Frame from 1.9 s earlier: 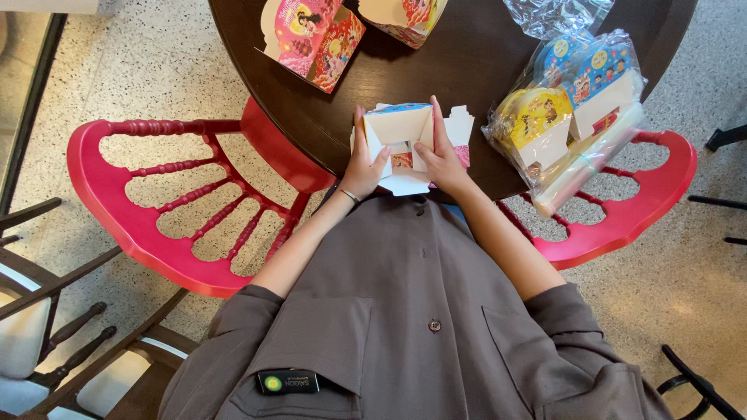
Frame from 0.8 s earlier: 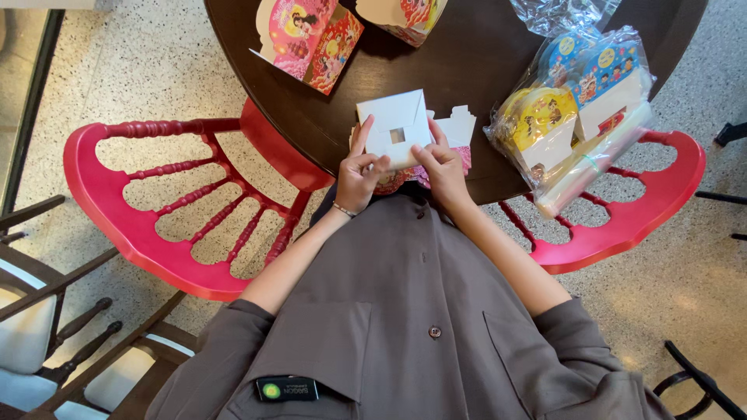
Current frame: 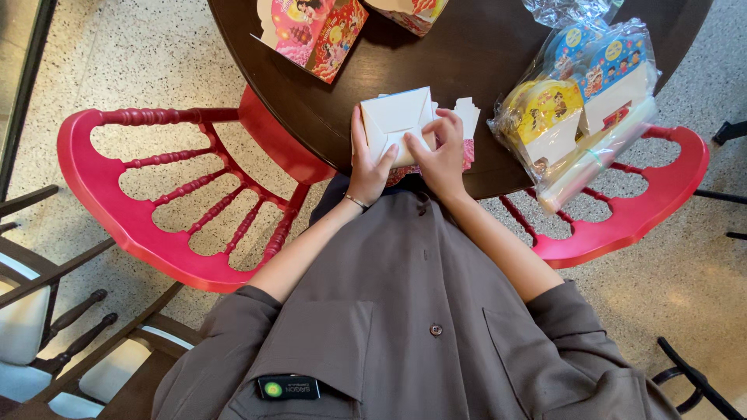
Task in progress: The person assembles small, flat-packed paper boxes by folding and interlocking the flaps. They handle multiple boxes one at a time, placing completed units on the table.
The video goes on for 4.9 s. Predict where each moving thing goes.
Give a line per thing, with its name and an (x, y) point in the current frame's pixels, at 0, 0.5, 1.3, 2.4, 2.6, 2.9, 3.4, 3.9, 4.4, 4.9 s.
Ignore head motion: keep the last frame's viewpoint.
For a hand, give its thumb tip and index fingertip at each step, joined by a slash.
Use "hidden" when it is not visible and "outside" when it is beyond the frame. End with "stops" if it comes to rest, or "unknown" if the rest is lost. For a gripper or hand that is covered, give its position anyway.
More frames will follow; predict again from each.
colorful printed paper box: (398, 126) (395, 125) (400, 120) (471, 58) stops
colorful printed paper box: (465, 131) (465, 131) (465, 131) (465, 131) (465, 131) (465, 131) (465, 131) (469, 223) (467, 226) (522, 288)
left hand: (394, 146)/(356, 106) (389, 143)/(354, 107) (393, 142)/(359, 107) (395, 176)/(388, 132) (396, 186)/(392, 137) (389, 190)/(390, 142) (388, 182)/(393, 141) (391, 185)/(390, 140) (382, 183)/(390, 140) (389, 165)/(380, 161)
right hand: (410, 136)/(425, 137) (417, 140)/(404, 133) (417, 129)/(434, 99) (469, 113)/(469, 95) (420, 175)/(430, 136) (422, 185)/(429, 150) (420, 184)/(431, 152) (421, 189)/(428, 154) (423, 189)/(429, 158) (458, 175)/(483, 148)

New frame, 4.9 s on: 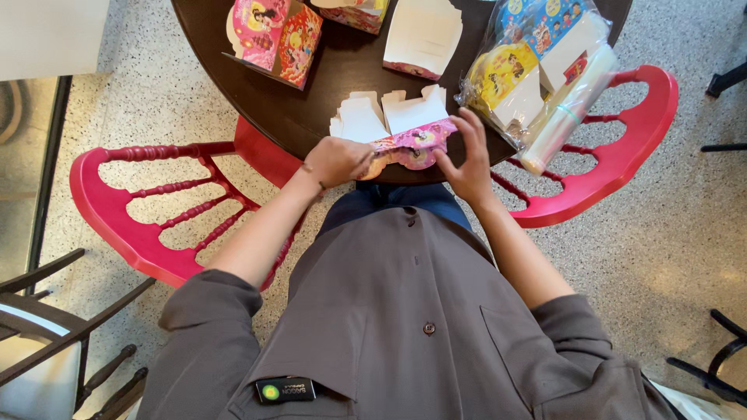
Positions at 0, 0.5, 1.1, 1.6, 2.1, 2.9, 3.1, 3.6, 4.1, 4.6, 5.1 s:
colorful printed paper box: (399, 135) (419, 117) (468, 96) (476, 105) (408, 147) (411, 129) (416, 88) (389, 5) outside (383, 29) (391, 65)
left hand: (371, 158)/(364, 156) (382, 163)/(386, 153) (390, 153)/(380, 118) (414, 165)/(388, 110) (363, 154)/(345, 104) (359, 169)/(361, 158) (361, 149)/(357, 128) (371, 127)/(369, 101) (370, 141)/(380, 125) (371, 139)/(385, 98) (384, 122)/(382, 110)
right hand: (437, 152)/(453, 119) (412, 133)/(419, 102) (416, 160)/(414, 136) (416, 169)/(412, 159) (429, 160)/(428, 131) (463, 189)/(445, 162) (444, 163)/(443, 154) (432, 138)/(442, 111) (422, 125)/(416, 118) (398, 119)/(402, 87) (414, 119)/(410, 106)

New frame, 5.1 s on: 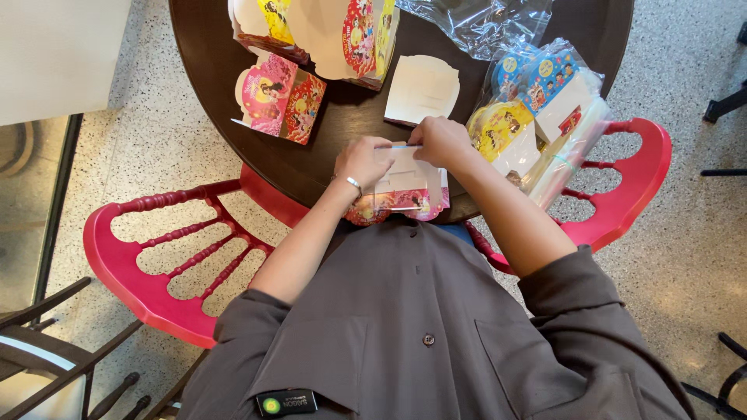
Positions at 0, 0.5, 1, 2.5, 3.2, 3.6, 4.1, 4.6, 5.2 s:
colorful printed paper box: (405, 177) (407, 173) (403, 176) (397, 177) (394, 169) stops
left hand: (389, 163)/(387, 150) (388, 149)/(381, 140) (397, 175)/(366, 136) (384, 198)/(370, 158) (376, 180)/(377, 152) (384, 181)/(379, 153) (393, 186)/(377, 152) (387, 183)/(381, 154) (384, 183)/(375, 151)
right hand: (419, 159)/(414, 146) (432, 125)/(429, 120) (420, 174)/(435, 161) (427, 205)/(421, 184) (408, 186)/(405, 180) (403, 179)/(416, 190) (404, 182)/(405, 175) (415, 181)/(422, 182) (426, 180)/(414, 184)

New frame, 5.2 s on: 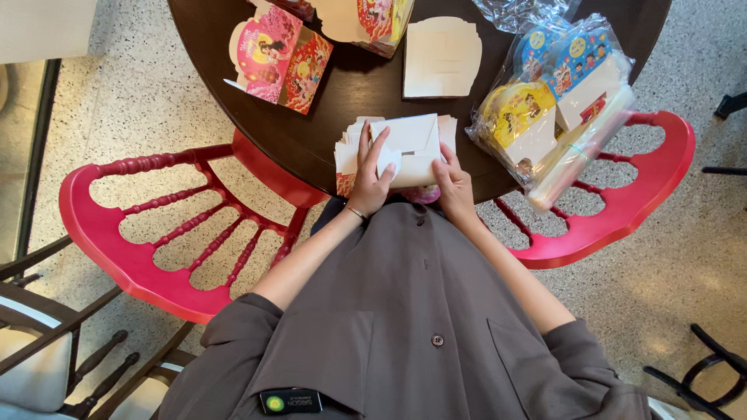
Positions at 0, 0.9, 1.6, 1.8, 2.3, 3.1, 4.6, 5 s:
colorful printed paper box: (404, 150) (398, 149) (400, 150) (402, 150) (401, 149) (407, 150) (450, 84) (450, 84)
colorful printed paper box: (348, 157) (348, 157) (348, 157) (348, 157) (348, 157) (348, 157) (348, 157) (402, 158)
left hand: (394, 165)/(388, 130) (389, 158)/(355, 118) (394, 161)/(377, 124) (395, 162)/(381, 124) (395, 154)/(380, 124) (396, 163)/(370, 125) (386, 207)/(391, 148) (379, 201)/(386, 153)
right hand: (437, 165)/(424, 168) (446, 173)/(430, 173) (424, 159)/(426, 173) (418, 155)/(426, 169) (425, 153)/(436, 141) (424, 161)/(442, 128) (415, 197)/(430, 153) (426, 200)/(428, 172)

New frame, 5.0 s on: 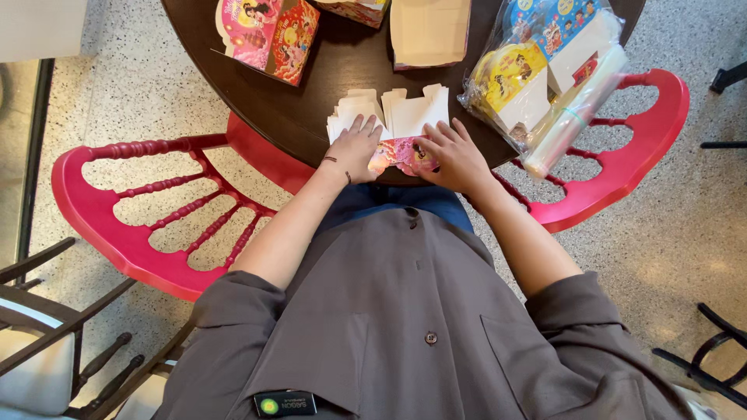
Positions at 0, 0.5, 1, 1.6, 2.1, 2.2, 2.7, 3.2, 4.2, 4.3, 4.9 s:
colorful printed paper box: (393, 132) (396, 119) (387, 129) (373, 129) (398, 109) (391, 105) (392, 118) (401, 157) (412, 142) (410, 152) (417, 123)
left hand: (371, 176)/(377, 127) (360, 125)/(332, 97) (390, 125)/(337, 105) (350, 126)/(387, 117) (383, 123)/(309, 79) (406, 147)/(353, 88) (368, 145)/(347, 91) (355, 190)/(373, 150) (372, 163)/(373, 147) (362, 163)/(357, 155) (379, 138)/(377, 120)
right hand: (418, 171)/(419, 143) (450, 130)/(454, 129) (415, 150)/(420, 146) (432, 131)/(449, 97) (440, 131)/(429, 126) (428, 141)/(419, 121) (433, 128)/(434, 109) (446, 155)/(436, 127) (450, 169)/(446, 157) (461, 175)/(461, 162) (468, 129)/(479, 117)

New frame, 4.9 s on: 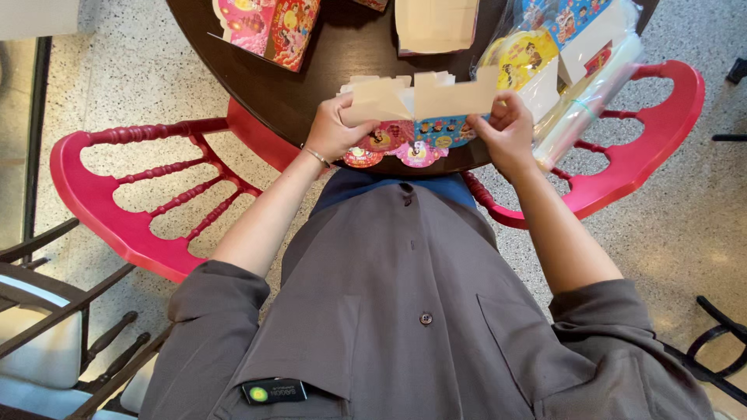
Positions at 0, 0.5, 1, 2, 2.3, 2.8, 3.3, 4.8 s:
colorful printed paper box: (418, 110) (399, 117) (424, 122) (406, 132) (405, 137) (411, 133) (410, 132) (394, 124)
left hand: (379, 125)/(377, 106) (366, 116)/(341, 87) (395, 166)/(384, 135) (379, 126)/(398, 86) (374, 125)/(386, 108) (374, 129)/(380, 123) (397, 121)/(388, 102) (390, 149)/(343, 105)
right hand: (471, 116)/(483, 104) (428, 155)/(433, 124) (472, 129)/(466, 100) (438, 102)/(427, 76) (425, 123)/(419, 110) (442, 112)/(432, 109) (418, 114)/(428, 103) (414, 150)/(443, 95)

